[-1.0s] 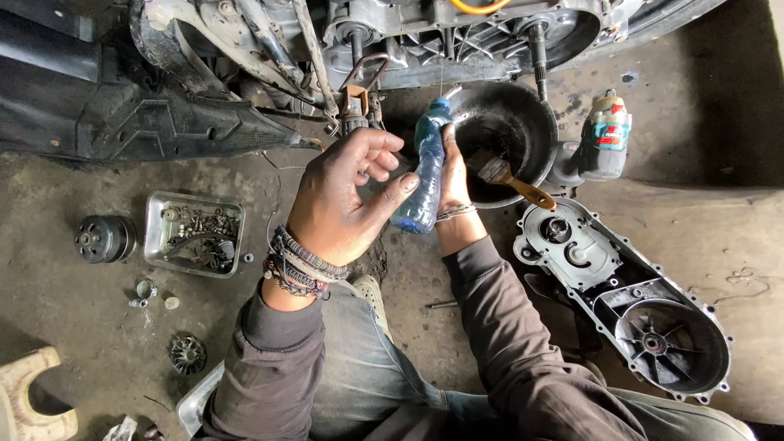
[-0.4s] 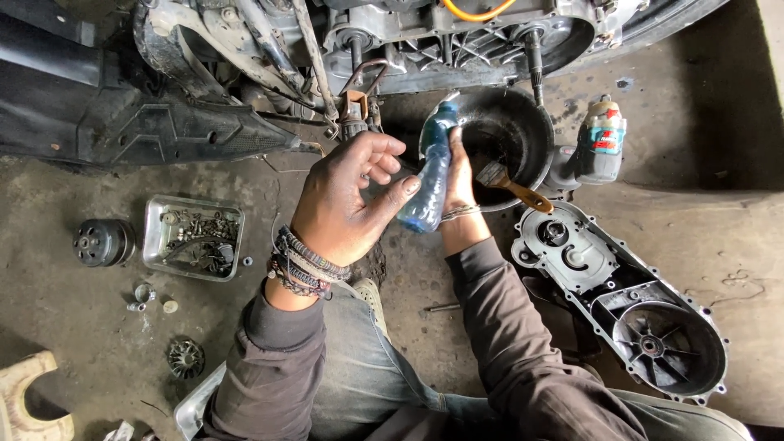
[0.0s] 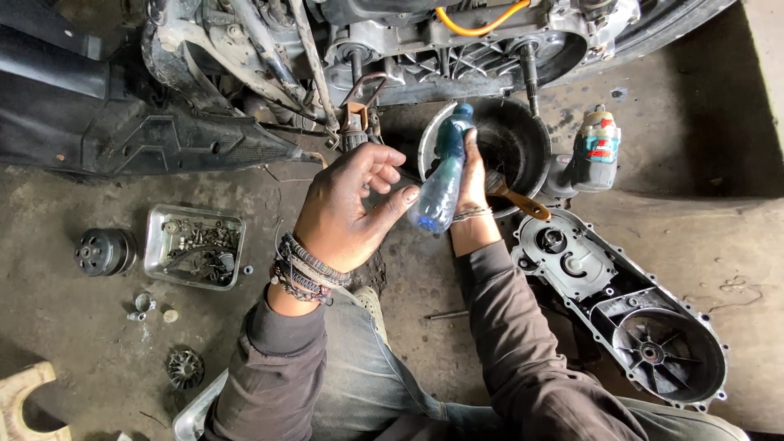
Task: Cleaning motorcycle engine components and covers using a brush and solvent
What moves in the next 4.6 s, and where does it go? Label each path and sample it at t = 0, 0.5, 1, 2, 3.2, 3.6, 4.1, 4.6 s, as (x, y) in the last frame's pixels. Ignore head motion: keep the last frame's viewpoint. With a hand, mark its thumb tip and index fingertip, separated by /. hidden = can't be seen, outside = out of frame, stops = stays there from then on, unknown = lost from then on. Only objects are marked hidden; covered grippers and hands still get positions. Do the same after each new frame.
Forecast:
blue translucent plastic bottle: (445, 172) (413, 181) (458, 167) (503, 178) (441, 183) (403, 204) (389, 208) hidden
wooden-handled paintbrush: (514, 197) (514, 197) (514, 197) (514, 197) (514, 197) (514, 197) (514, 197) (507, 171)
left hand: (414, 192)/(400, 161) (412, 193)/(397, 164) (416, 193)/(403, 164) (472, 201)/(456, 172) (432, 202)/(428, 175) (406, 213)/(398, 197) (396, 224)/(383, 193) (401, 231)/(405, 208)
right hand: (468, 129)/(444, 136) (432, 135)/(407, 144) (489, 132)/(470, 142) (535, 129)/(512, 134) (423, 188)/(453, 166) (415, 226)/(435, 209) (513, 191)/(520, 207) (512, 162)/(516, 172)

